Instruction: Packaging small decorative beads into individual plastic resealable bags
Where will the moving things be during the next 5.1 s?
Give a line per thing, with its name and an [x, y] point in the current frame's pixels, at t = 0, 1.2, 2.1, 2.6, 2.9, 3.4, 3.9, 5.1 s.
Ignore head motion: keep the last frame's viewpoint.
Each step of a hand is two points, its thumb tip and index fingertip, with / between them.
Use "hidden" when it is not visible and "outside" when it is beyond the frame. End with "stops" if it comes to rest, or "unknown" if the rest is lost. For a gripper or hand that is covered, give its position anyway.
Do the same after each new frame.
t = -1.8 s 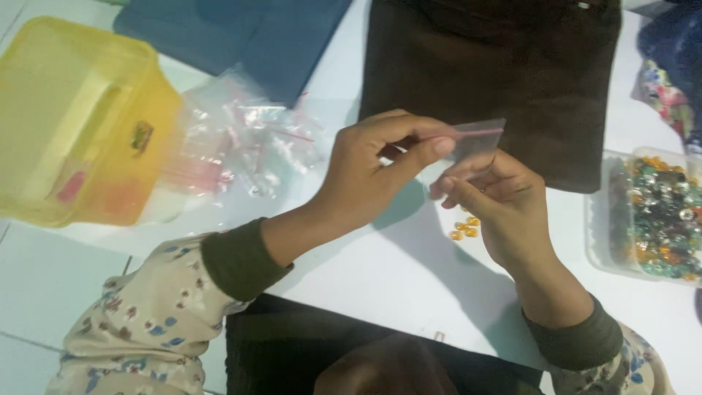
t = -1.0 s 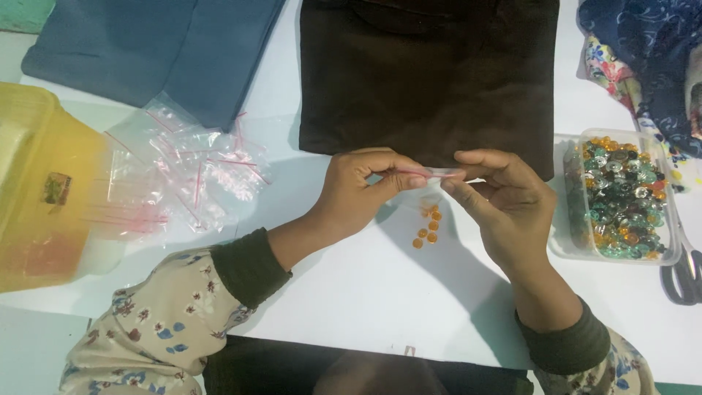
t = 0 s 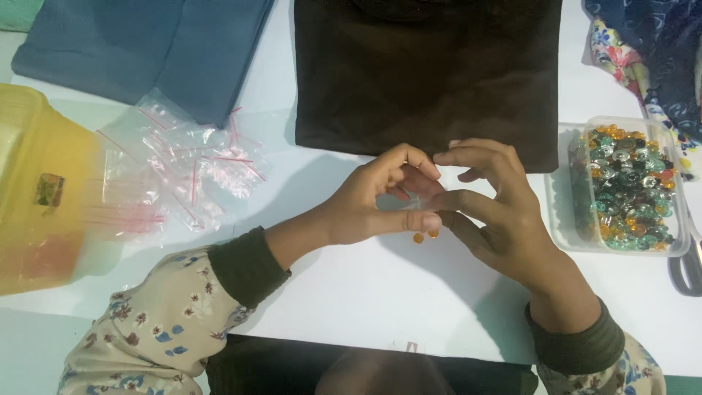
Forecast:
small clear zip bag with red seal: [408, 204] [390, 193] [392, 198] [391, 198] [397, 209] [394, 202] stops
orange bead: [418, 238] [415, 237] [378, 206] [375, 205] hidden hidden hidden hidden
orange bead: [433, 234] [433, 234] [433, 234] [436, 240] [437, 216] hidden hidden hidden
left hand: [435, 227]/[435, 176] [415, 222]/[411, 163] [419, 230]/[411, 157] [419, 228]/[413, 156] [426, 245]/[425, 169] [423, 234]/[417, 162] stops
right hand: [431, 204]/[434, 206] [420, 251]/[416, 237] [439, 238]/[438, 234] [441, 248]/[442, 232] [439, 227]/[442, 209] [440, 220]/[441, 213] [428, 231]/[426, 231] [436, 226]/[426, 223]

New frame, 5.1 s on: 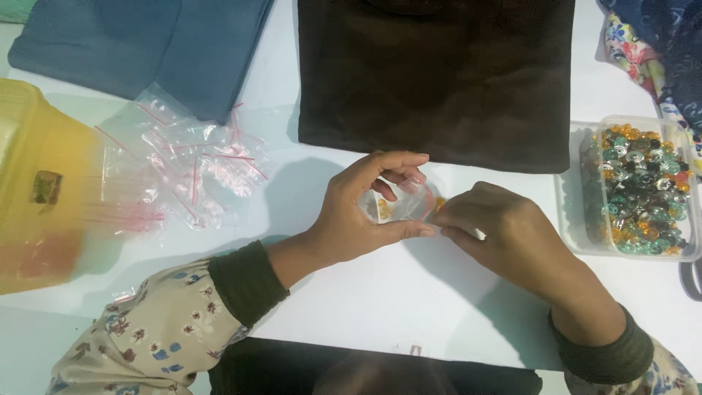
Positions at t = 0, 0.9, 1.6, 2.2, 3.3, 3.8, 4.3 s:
small clear zip bag with red seal: [401, 204] [410, 216] [404, 204] [404, 204] [405, 201] [404, 200] [409, 206]
orange bead: hidden hidden hidden hidden [440, 198] [462, 187] hidden
left hand: [432, 236]/[422, 162] [441, 255]/[437, 175] [433, 237]/[423, 160] [434, 237]/[424, 159] [432, 235]/[421, 158] [433, 234]/[421, 158] [438, 242]/[429, 163]
right hand: [442, 227]/[432, 224] [446, 230]/[447, 222] [448, 218]/[452, 207] [451, 218]/[450, 201] [452, 208]/[440, 189] [465, 191]/[466, 182] [460, 209]/[477, 188]

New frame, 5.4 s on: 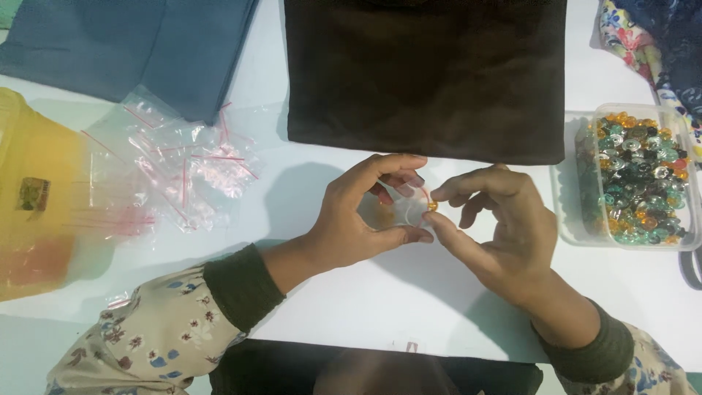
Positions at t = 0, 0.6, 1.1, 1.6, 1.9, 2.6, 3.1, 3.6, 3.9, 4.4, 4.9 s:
small clear zip bag with red seal: [399, 208] [391, 199] [397, 207] [397, 207] [401, 206] [387, 222] outside outside outside outside outside
left hand: [434, 239]/[420, 165] [424, 230]/[407, 154] [430, 241]/[418, 161] [429, 243]/[419, 162] [423, 228]/[420, 159] [400, 188]/[404, 189] [66, 228]/[80, 222] outside outside outside outside
right hand: [429, 221]/[463, 188] [427, 208]/[419, 189] [442, 199]/[458, 185] [454, 199]/[447, 193] [429, 205]/[424, 180] [426, 190]/[431, 184] [126, 222]/[115, 194] outside outside [36, 176]/[43, 172] [34, 188]/[5, 173]

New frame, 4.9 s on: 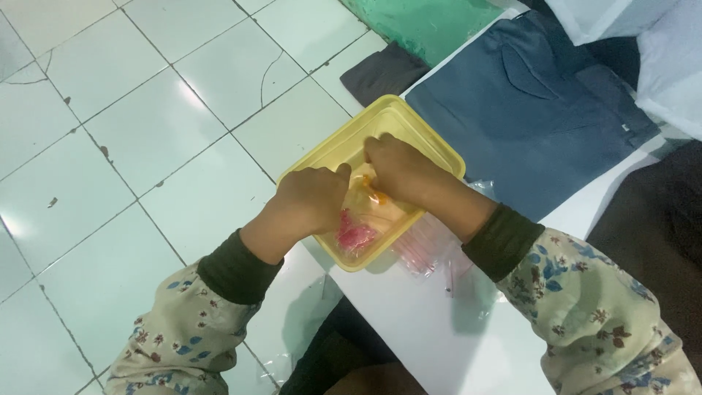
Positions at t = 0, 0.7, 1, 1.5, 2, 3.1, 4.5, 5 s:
small zip bag of pink beads: [347, 216] [340, 202] [326, 199] [335, 194] [331, 208] hidden hidden hidden
left hand: [328, 220]/[337, 180] [317, 182]/[317, 185] [299, 165]/[296, 178] [309, 169]/[298, 198] [317, 177]/[307, 180] outside outside outside
right hand: [376, 183]/[369, 161] [377, 216]/[354, 185] [364, 215]/[330, 150] [327, 180]/[327, 157] [344, 228]/[334, 191] outside outside outside

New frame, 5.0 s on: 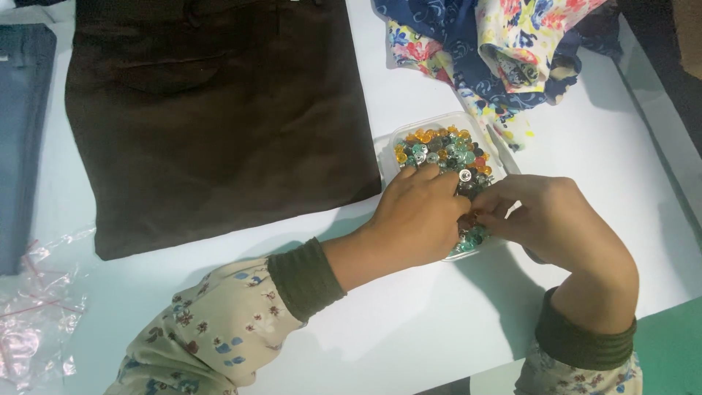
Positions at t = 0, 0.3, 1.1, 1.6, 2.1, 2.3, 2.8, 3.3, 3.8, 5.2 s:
orange bead: hidden hidden [459, 217] [448, 205] [245, 267] [232, 259] [236, 251] stops
orange bead: hidden hidden hidden [467, 194] [259, 272] [246, 255] [250, 247] stops
left hand: [452, 218]/[453, 221] [449, 214]/[450, 217] [454, 222]/[448, 215] [439, 201]/[449, 200] [237, 277]/[237, 272] [228, 265]/[225, 262] [231, 263]/[227, 252] [336, 276]/[335, 276] [438, 244]/[420, 233] [264, 275]/[253, 277]
right hand: [485, 220]/[479, 214] [487, 224]/[480, 211] [488, 224]/[479, 213] [469, 200]/[474, 186] [262, 281]/[260, 270] [250, 258]/[244, 249] [259, 253]/[248, 242] [365, 237]/[351, 222] [448, 233]/[436, 221] [290, 277]/[278, 267]

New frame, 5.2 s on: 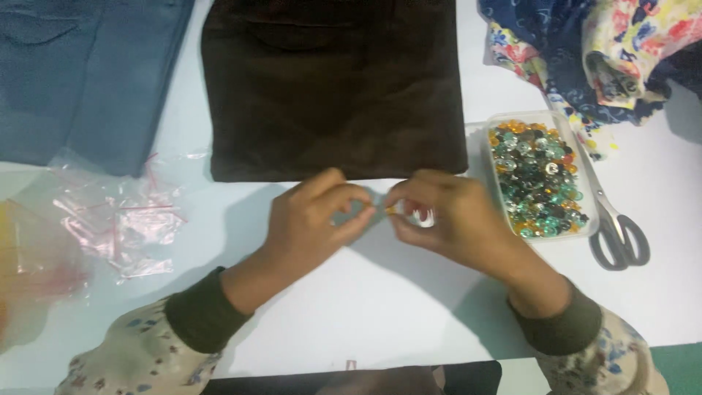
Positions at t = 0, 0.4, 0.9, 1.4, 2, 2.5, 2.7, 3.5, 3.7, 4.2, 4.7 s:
orange bead: [389, 210] [341, 200] stops
orange bead: hidden hidden hidden hidden hidden hidden hidden [364, 210] [340, 208] [335, 212] [338, 214]
left hand: [367, 210]/[362, 208] [319, 210]/[318, 205] [322, 206]/[321, 195] [388, 223]/[398, 210] [494, 214]/[495, 219] [493, 213]/[506, 216] [493, 205]/[503, 208] [333, 221]/[329, 210] [322, 226]/[320, 216] [321, 219]/[319, 213] [400, 251]/[397, 248]
right hand: [390, 217]/[386, 204] [347, 205]/[342, 196] [349, 205]/[343, 185] [398, 208]/[394, 184] [542, 210]/[534, 199] [543, 220]/[531, 212] [536, 212]/[533, 206] [371, 215]/[368, 206] [347, 213]/[348, 206] [345, 214]/[344, 208] [403, 222]/[400, 206]

